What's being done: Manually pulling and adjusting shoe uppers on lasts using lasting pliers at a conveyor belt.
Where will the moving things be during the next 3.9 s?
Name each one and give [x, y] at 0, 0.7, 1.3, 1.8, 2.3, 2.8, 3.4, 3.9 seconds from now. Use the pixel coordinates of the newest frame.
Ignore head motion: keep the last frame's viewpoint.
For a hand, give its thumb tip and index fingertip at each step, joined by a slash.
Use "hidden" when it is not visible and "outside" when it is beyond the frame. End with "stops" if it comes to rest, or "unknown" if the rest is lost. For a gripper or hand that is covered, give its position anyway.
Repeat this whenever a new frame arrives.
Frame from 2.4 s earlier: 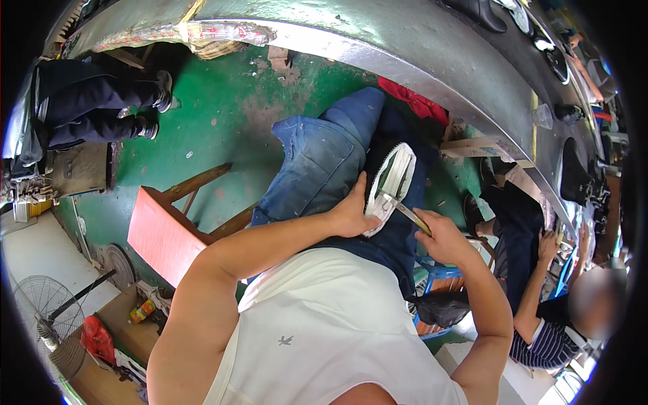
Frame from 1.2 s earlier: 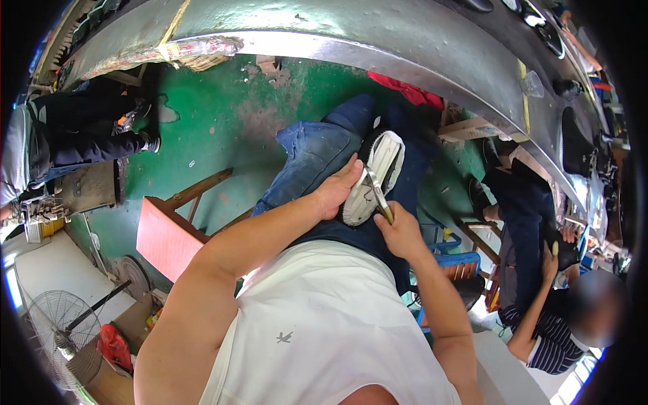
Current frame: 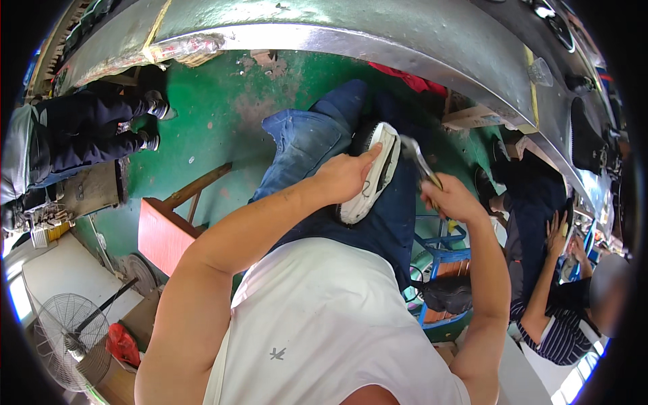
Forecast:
metal lasting pliers: [422, 168] [398, 176] [369, 205] [378, 210] [371, 205] [374, 209] [382, 224] [405, 209]
left hand: [369, 169]/[379, 146] [368, 172]/[351, 141] [370, 173]/[355, 143] [370, 170]/[355, 140] [370, 168]/[355, 138] [369, 167]/[354, 139] [373, 188]/[350, 158] [368, 194]/[351, 166]
right hand: [422, 185]/[420, 195] [400, 200]/[405, 202] [384, 228]/[382, 210] [389, 230]/[393, 222] [385, 223]/[391, 219] [376, 231]/[381, 227] [391, 243]/[400, 239] [406, 230]/[407, 238]

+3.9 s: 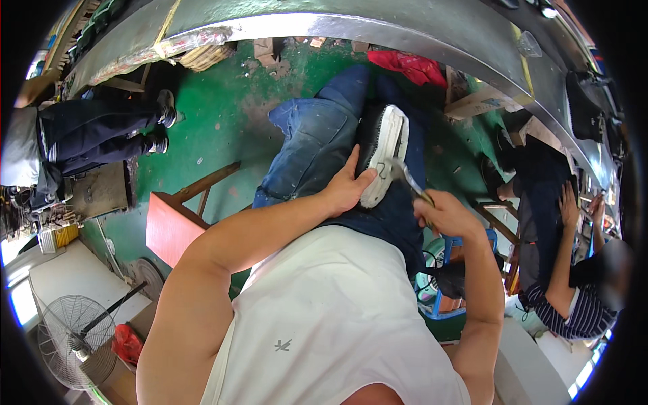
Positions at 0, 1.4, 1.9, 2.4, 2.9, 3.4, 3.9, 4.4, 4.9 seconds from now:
metal lasting pliers: [412, 183] [413, 197] [418, 184] [414, 204] [392, 214] [390, 170] [392, 172] [420, 162] [403, 155]
black ankle boot on a last with white insole: [383, 156] [382, 155] [394, 166] [387, 164] [376, 162] [370, 152] [375, 151] stops
left hand: [375, 171]/[356, 147] [369, 126]/[379, 134] [374, 146]/[375, 137] [372, 146]/[367, 130] [377, 159]/[364, 122] [368, 146]/[350, 111] [374, 145]/[379, 113] [377, 138]/[386, 115] [381, 145]/[359, 115]
right hand: [414, 204]/[416, 214] [423, 216]/[422, 205] [432, 189]/[428, 175] [433, 167]/[428, 157] [415, 175]/[413, 162] [401, 164]/[403, 161] [401, 168]/[402, 172] [428, 152]/[419, 165] [407, 157]/[410, 165]

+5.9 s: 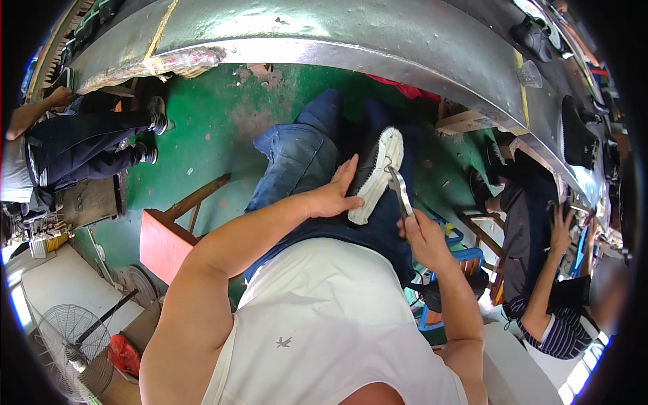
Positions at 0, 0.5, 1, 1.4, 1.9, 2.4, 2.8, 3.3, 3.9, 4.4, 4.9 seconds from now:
metal lasting pliers: [402, 195] [409, 205] [384, 214] [376, 209] [376, 209] [376, 209] [376, 209] [376, 209] [376, 209] [362, 217] [466, 162]
black ankle boot on a last with white insole: [376, 175] [381, 156] [378, 50] [350, 34] outside outside stops
black ankle boot on a last with white insole: hidden outside outside outside outside outside outside outside outside [348, 15] [330, 44]
left hand: [362, 204]/[353, 157] [372, 193]/[360, 136] [331, 33]/[390, 46] [308, 10]/[357, 20] outside outside outside outside [293, 40]/outside [383, 16]/outside outside
right hand: [404, 221]/[403, 221] [410, 223]/[402, 228] [395, 250]/[408, 232] [413, 215]/[423, 201] [514, 113]/[519, 108] [539, 77]/[545, 77] [533, 77]/[539, 76] [532, 75]/[539, 75] [502, 138]/[512, 128] [374, 247]/[389, 225] [492, 196]/[473, 180]

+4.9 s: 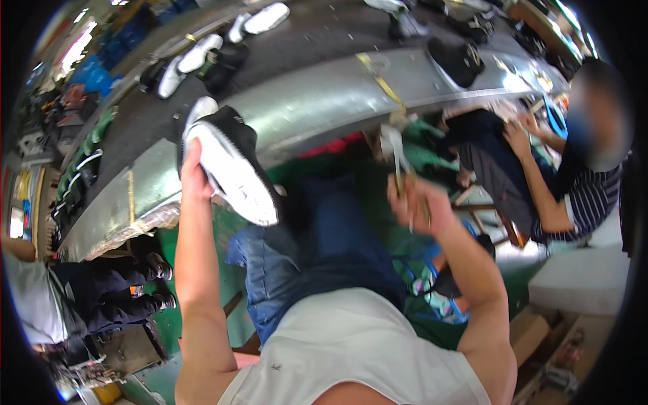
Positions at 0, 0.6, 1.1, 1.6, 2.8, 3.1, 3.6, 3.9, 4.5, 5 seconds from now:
metal lasting pliers: [400, 167] [441, 92] [349, 235] [352, 222] [353, 214] [377, 218] [359, 242] [356, 240] [357, 221] [341, 211]
black ankle boot on a last with white insole: [233, 167] [306, 247] [310, 248] [316, 242] [325, 243] [333, 242] [337, 242] [327, 237] stops
left hand: [193, 141]/[217, 128] [299, 230]/[290, 206] [301, 227]/[293, 204] [310, 224]/[310, 198] [314, 254]/[301, 227] [330, 266]/[311, 239] [324, 259]/[318, 241] [304, 241]/[315, 240] [322, 243]/[312, 229] [332, 248]/[327, 226]
right hand: [413, 177]/[391, 179] [428, 106]/[408, 108] [346, 257]/[344, 258] [349, 239]/[350, 233] [343, 242]/[352, 225] [374, 245]/[375, 232] [378, 254]/[374, 244] [361, 254]/[356, 245] [370, 240]/[366, 229] [344, 224]/[356, 222]

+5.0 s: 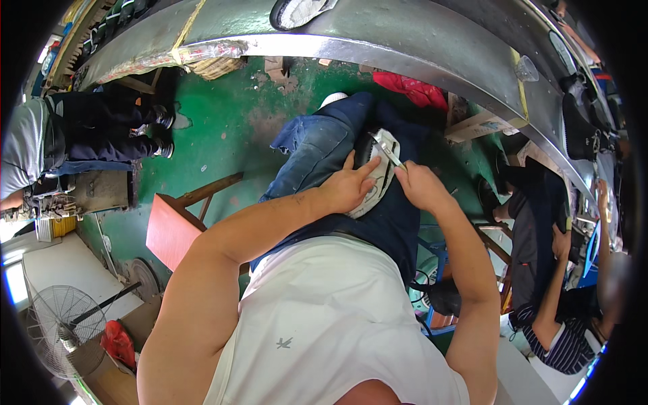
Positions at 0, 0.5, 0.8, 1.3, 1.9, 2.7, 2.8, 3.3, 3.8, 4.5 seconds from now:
metal lasting pliers: [389, 154] [386, 186] [420, 199] [422, 204] [408, 204] [407, 184] [407, 181] [400, 190] [412, 154] [398, 184]
black ankle boot on a last with white insole: [374, 173] [370, 177] [379, 155] [375, 180] [389, 186] [387, 173] stops
left hand: [369, 182]/[378, 158] [363, 194]/[349, 154] [350, 187]/[362, 142] [394, 135]/[388, 158] [372, 182]/[372, 168] [381, 181]/[374, 146] [377, 177]/[372, 144] [379, 177]/[393, 151] [381, 179]/[397, 164] [377, 197]/[372, 154]
right hand: [397, 168]/[406, 174] [395, 202]/[402, 212] [418, 212]/[411, 219] [416, 229]/[414, 220] [421, 225]/[424, 207] [428, 186]/[430, 165] [411, 212]/[409, 204] [392, 203]/[387, 211] [416, 163]/[416, 182] [402, 198]/[409, 203]

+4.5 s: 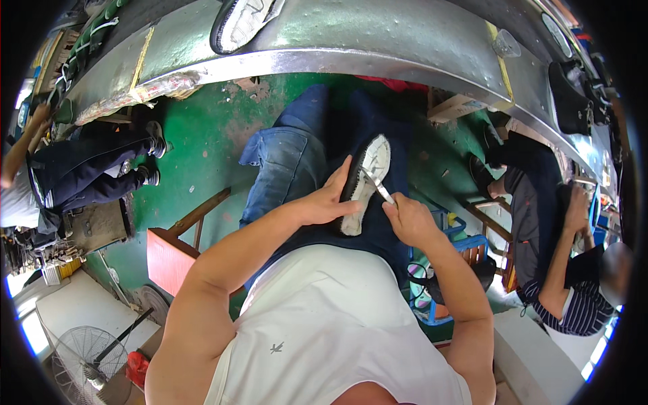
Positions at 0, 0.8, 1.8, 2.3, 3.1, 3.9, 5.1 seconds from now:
metal lasting pliers: [380, 188] [398, 221] [394, 193] [395, 176] [400, 197] [347, 189] [373, 165]
black ankle boot on a last with white insole: [364, 184] [369, 124] outside outside outside stops
black ankle boot on a last with white insole: [244, 22] [244, 22] [244, 22] [244, 22] [237, 55] [324, 183] [334, 181]
left hand: [358, 207]/[348, 161] [319, 78]/[368, 80] outside outside [216, 6]/outside [315, 161]/[316, 132] [331, 150]/[333, 126]
right hand: [385, 204]/[394, 206] [406, 209]/[393, 220] [399, 197]/[387, 211] [402, 178]/[389, 195] [404, 200]/[392, 211] [347, 218]/[340, 207] [367, 202]/[367, 204]

